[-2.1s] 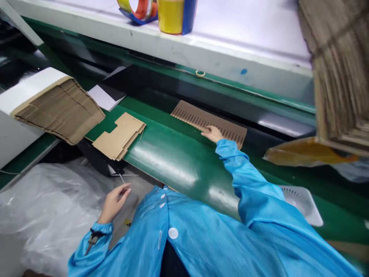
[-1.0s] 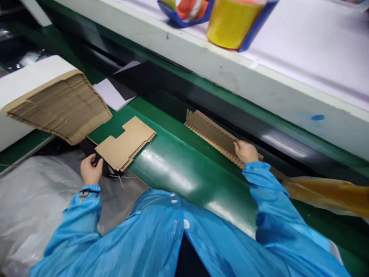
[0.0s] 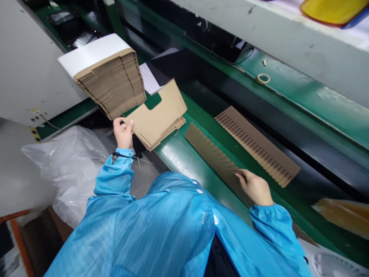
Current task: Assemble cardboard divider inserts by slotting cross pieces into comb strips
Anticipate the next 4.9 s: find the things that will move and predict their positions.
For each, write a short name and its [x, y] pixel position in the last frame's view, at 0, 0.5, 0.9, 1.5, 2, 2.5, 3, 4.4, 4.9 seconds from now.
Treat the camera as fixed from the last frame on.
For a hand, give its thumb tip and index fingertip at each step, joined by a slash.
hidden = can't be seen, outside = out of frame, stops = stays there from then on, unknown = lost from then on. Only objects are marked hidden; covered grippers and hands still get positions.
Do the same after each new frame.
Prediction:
slotted cardboard comb strip: [236, 177] [232, 179] [230, 180] [229, 180] [228, 179] [228, 180] [222, 178] [219, 185] [219, 185]
notched cardboard cross piece: [159, 118] [191, 99] [189, 100] [186, 100] [190, 112] [190, 114] [187, 119] [184, 124] [184, 123]
left hand: [132, 120]/[125, 118] [163, 117]/[156, 108] [163, 116]/[157, 109] [161, 116]/[155, 109] [168, 124]/[166, 116] [171, 125]/[170, 118] [169, 132]/[172, 126] [174, 128]/[172, 129] [173, 128]/[172, 130]
right hand: [237, 174]/[235, 172] [235, 179]/[231, 175] [232, 180]/[228, 176] [231, 180]/[227, 176] [231, 178]/[226, 175] [230, 177]/[225, 174] [224, 176]/[220, 174] [252, 155]/[258, 148] [249, 157]/[249, 155]

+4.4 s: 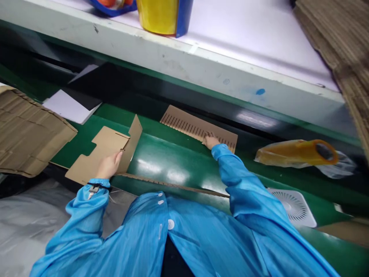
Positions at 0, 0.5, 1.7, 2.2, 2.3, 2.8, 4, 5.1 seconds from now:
slotted cardboard comb strip: [199, 129] [199, 129] [198, 131] [205, 134] [204, 137] [202, 134] [196, 132] [192, 143]
notched cardboard cross piece: [131, 143] [131, 142] [130, 145] [129, 149] [128, 149] [124, 149] [125, 144] [134, 145]
left hand: [119, 154]/[121, 154] [119, 154]/[121, 154] [120, 156]/[122, 156] [120, 161]/[121, 160] [118, 164]/[120, 161] [117, 169]/[120, 162] [116, 160]/[119, 162] [128, 153]/[129, 143]
right hand: [203, 143]/[205, 134] [203, 144]/[203, 142] [199, 147]/[196, 136] [212, 134]/[206, 129] [212, 136]/[205, 131] [196, 130]/[192, 124] [202, 132]/[195, 127] [195, 143]/[194, 134]

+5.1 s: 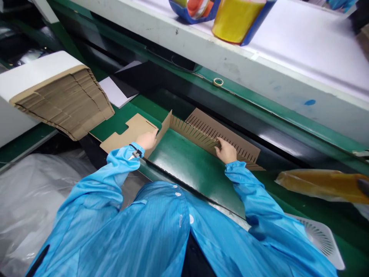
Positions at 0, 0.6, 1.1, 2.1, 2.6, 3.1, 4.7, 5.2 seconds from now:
slotted cardboard comb strip: [195, 192] [195, 192] [195, 192] [216, 218] [209, 211] stops
slotted cardboard comb strip: [213, 145] [215, 148] [214, 148] [230, 167] stops
notched cardboard cross piece: [161, 134] [158, 137] [158, 138] [168, 149] [166, 153] [166, 153] [167, 144] [164, 145]
notched cardboard cross piece: [130, 135] [130, 135] [130, 135] [130, 135] [131, 139] [132, 140] [174, 149] [171, 146]
left hand: [154, 140]/[156, 132] [152, 140]/[157, 133] [153, 139]/[156, 132] [161, 152]/[165, 142] [112, 146]/[100, 140] [111, 143]/[106, 140] [168, 159]/[173, 152] [170, 158]/[177, 148]
right hand: [216, 147]/[216, 138] [220, 176]/[222, 165] [245, 167]/[246, 159] [235, 232]/[232, 223] [221, 222]/[217, 211] [159, 183]/[157, 180] [186, 150]/[185, 146] [183, 145]/[182, 144]

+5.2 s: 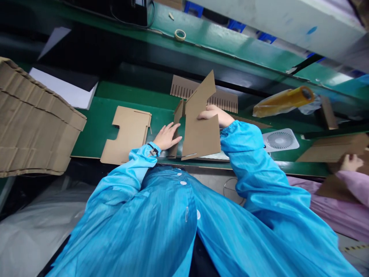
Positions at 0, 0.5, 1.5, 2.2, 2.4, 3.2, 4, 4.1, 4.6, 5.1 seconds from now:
notched cardboard cross piece: [199, 123] [193, 120] hidden [187, 124] stops
notched cardboard cross piece: [128, 136] [128, 136] [128, 136] [131, 137] [129, 135] [218, 122] [200, 121] [198, 119] [190, 120] [187, 123]
right hand: [197, 118]/[194, 118] [190, 122]/[190, 122] unknown

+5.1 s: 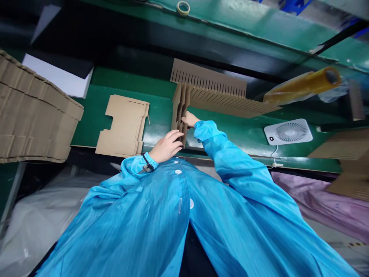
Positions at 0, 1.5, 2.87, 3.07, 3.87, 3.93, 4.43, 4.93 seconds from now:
notched cardboard cross piece: [125, 126] [189, 118] hidden hidden [194, 108] [195, 108] [194, 110] [189, 114]
left hand: [180, 147]/[180, 144] [190, 177]/[195, 166] [183, 147]/[184, 144] stops
right hand: [175, 119]/[177, 119] [189, 111]/[188, 108] unknown

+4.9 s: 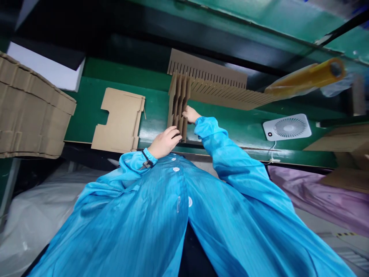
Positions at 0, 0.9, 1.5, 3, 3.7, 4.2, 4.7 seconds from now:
notched cardboard cross piece: [186, 108] [187, 99] stops
notched cardboard cross piece: [121, 120] [122, 123] [140, 111] hidden hidden [200, 100] [196, 100]
left hand: [178, 140]/[181, 139] [108, 143]/[99, 143] [147, 152]/[147, 152] [183, 142]/[183, 139] [189, 143]/[189, 143] stops
right hand: [181, 114]/[182, 113] [192, 126]/[190, 118] [163, 110]/[160, 109] unknown

